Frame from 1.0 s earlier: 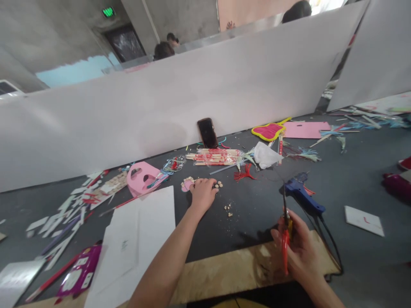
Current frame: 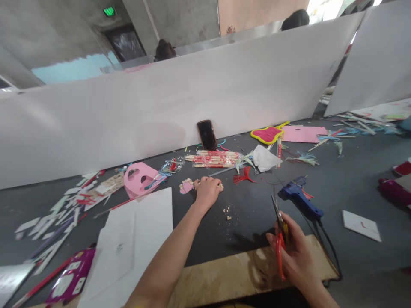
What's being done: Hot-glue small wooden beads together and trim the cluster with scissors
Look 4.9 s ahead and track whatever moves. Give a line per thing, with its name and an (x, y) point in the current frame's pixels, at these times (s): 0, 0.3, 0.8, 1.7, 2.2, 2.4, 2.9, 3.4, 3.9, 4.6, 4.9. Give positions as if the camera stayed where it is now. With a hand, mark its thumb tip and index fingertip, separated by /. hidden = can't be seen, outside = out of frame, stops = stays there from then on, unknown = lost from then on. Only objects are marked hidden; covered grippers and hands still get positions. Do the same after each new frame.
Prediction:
scissors with red and yellow handles: (281, 231) (281, 231) (281, 231) (282, 231) (287, 233) (285, 235) (285, 237) (251, 253) (252, 255) (258, 261) (257, 262)
small wooden bead piece: hidden hidden hidden hidden hidden (228, 217) (223, 214) (216, 223) (220, 227) (233, 230) (228, 229)
left hand: (221, 187)/(221, 185) (222, 186)/(222, 181) (195, 194)/(193, 201) (220, 186)/(221, 187) (221, 213)/(223, 214) (227, 217)/(229, 220) (220, 214)/(222, 217) (222, 224)/(213, 213) (227, 231)/(216, 213) (232, 232)/(231, 229) (231, 230)/(233, 237)
right hand: (270, 233)/(276, 214) (270, 233)/(276, 214) (269, 233)/(276, 214) (270, 233)/(278, 214) (274, 231)/(283, 213) (272, 233)/(281, 214) (272, 235)/(278, 216) (248, 266)/(245, 237) (247, 267)/(244, 237) (250, 267)/(245, 241) (250, 270)/(245, 242)

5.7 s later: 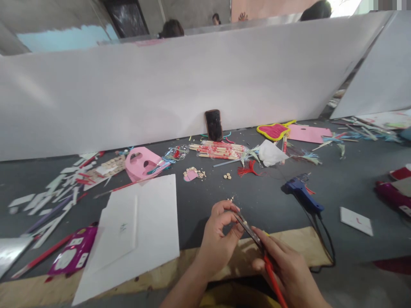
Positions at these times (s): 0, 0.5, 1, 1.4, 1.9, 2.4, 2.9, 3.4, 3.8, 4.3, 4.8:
small wooden bead piece: (238, 219) (236, 222) (237, 221) (236, 223) (234, 220) (234, 223) (233, 223) (235, 222) (236, 226) stops
left hand: (244, 221)/(245, 228) (239, 223)/(241, 227) (236, 222)/(242, 229) (235, 224)/(239, 230) (235, 223)/(239, 226) (237, 223)/(240, 230) (236, 225)/(240, 233) (235, 226)/(238, 229) (238, 227)/(242, 231) (240, 228)/(244, 235) (235, 229)/(241, 231)
right hand: (257, 257)/(250, 229) (256, 253)/(257, 233) (251, 262)/(262, 248) (252, 254)/(259, 256) (251, 261)/(257, 244) (251, 257)/(258, 250) (252, 256)/(263, 259) (251, 255)/(257, 251) (253, 262)/(261, 254) (254, 259)/(262, 263) (252, 263)/(260, 252)

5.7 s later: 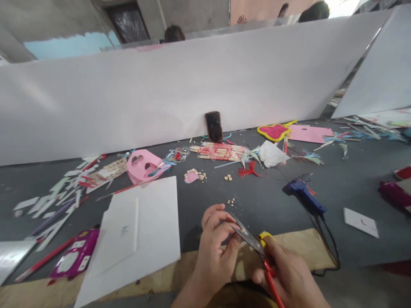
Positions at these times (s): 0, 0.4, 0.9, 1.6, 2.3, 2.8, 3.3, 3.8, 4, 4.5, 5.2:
left hand: (237, 232)/(243, 236) (240, 233)/(245, 240) (238, 232)/(242, 237) (242, 233)/(245, 242) (238, 233)/(244, 237) (239, 231)/(244, 239) (240, 232)/(244, 241) (239, 232)/(239, 233) (235, 229)/(239, 234) (235, 231)/(242, 235) (234, 226)/(237, 228)
right hand: (252, 265)/(260, 254) (253, 265)/(260, 260) (252, 263)/(260, 259) (253, 264)/(260, 265) (252, 266)/(259, 254) (253, 261)/(260, 261) (251, 266)/(264, 265) (252, 262)/(259, 265) (252, 260)/(262, 257) (250, 269)/(267, 261) (252, 255)/(259, 259)

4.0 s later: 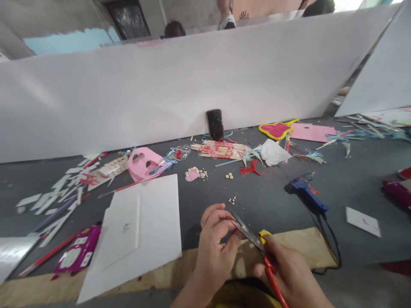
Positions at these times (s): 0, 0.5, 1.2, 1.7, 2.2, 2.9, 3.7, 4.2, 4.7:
right hand: (254, 258)/(263, 255) (252, 266)/(269, 259) (253, 253)/(260, 257) (250, 261)/(260, 250) (252, 254)/(259, 256) (251, 260)/(261, 259) (253, 258)/(257, 248) (252, 254)/(258, 250) (251, 259)/(261, 255)

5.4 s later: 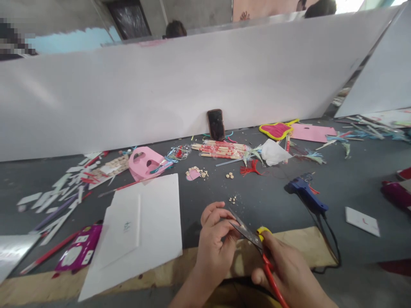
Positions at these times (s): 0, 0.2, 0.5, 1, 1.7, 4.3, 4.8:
scissors with red and yellow handles: (263, 248) (263, 249) (264, 252) (261, 249) (261, 246) (243, 239) (243, 240)
right hand: (253, 260)/(261, 251) (255, 259)/(262, 255) (253, 253)/(257, 251) (249, 261)/(257, 247) (251, 256)/(259, 249) (244, 248)/(249, 243) (241, 252)/(248, 240)

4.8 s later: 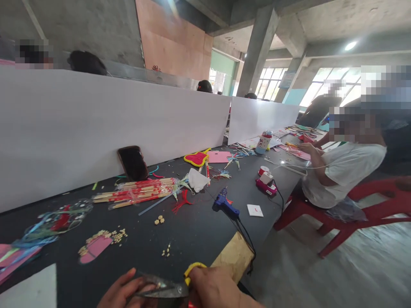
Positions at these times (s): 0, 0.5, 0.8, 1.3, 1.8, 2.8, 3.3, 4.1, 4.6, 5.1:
scissors with red and yellow handles: (185, 291) (192, 294) (198, 284) (198, 285) (196, 283) (198, 283) (192, 252) (192, 250) (191, 264) (187, 269)
small wooden bead piece: hidden hidden (160, 281) (156, 290) (156, 283) (160, 277) (161, 252) (159, 251) (155, 259) (153, 260)
right hand: outside/(191, 286) outside/(198, 296) (188, 305)/(195, 288) (193, 304)/(198, 290) (193, 298)/(197, 286) (198, 292)/(194, 284) (177, 265)/(191, 272) (182, 271)/(192, 263) (182, 290)/(192, 270) (181, 275)/(189, 274)

